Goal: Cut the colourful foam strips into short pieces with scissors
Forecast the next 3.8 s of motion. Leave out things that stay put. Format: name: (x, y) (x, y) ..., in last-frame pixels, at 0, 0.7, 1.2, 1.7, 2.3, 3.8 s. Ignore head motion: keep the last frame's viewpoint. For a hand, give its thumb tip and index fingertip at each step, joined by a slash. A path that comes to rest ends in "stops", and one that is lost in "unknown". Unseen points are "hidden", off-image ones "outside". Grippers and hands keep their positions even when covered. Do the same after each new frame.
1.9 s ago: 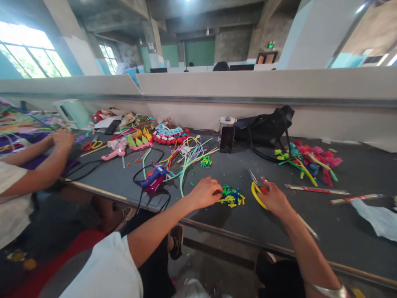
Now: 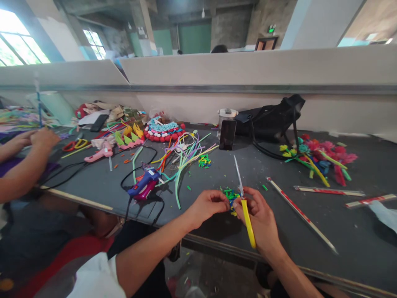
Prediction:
scissors with yellow and red handles: (243, 197) (237, 198) (229, 206) (229, 207) stops
short blue foam piece: (228, 199) (215, 183) (211, 182) stops
left hand: (231, 209)/(229, 208) (217, 188)/(216, 188) (214, 187)/(213, 188) (215, 189)/(215, 189) stops
right hand: (234, 205)/(241, 192) (234, 205)/(239, 192) (227, 214)/(230, 203) (228, 214)/(231, 205) (226, 216)/(231, 204) (227, 218)/(230, 206)

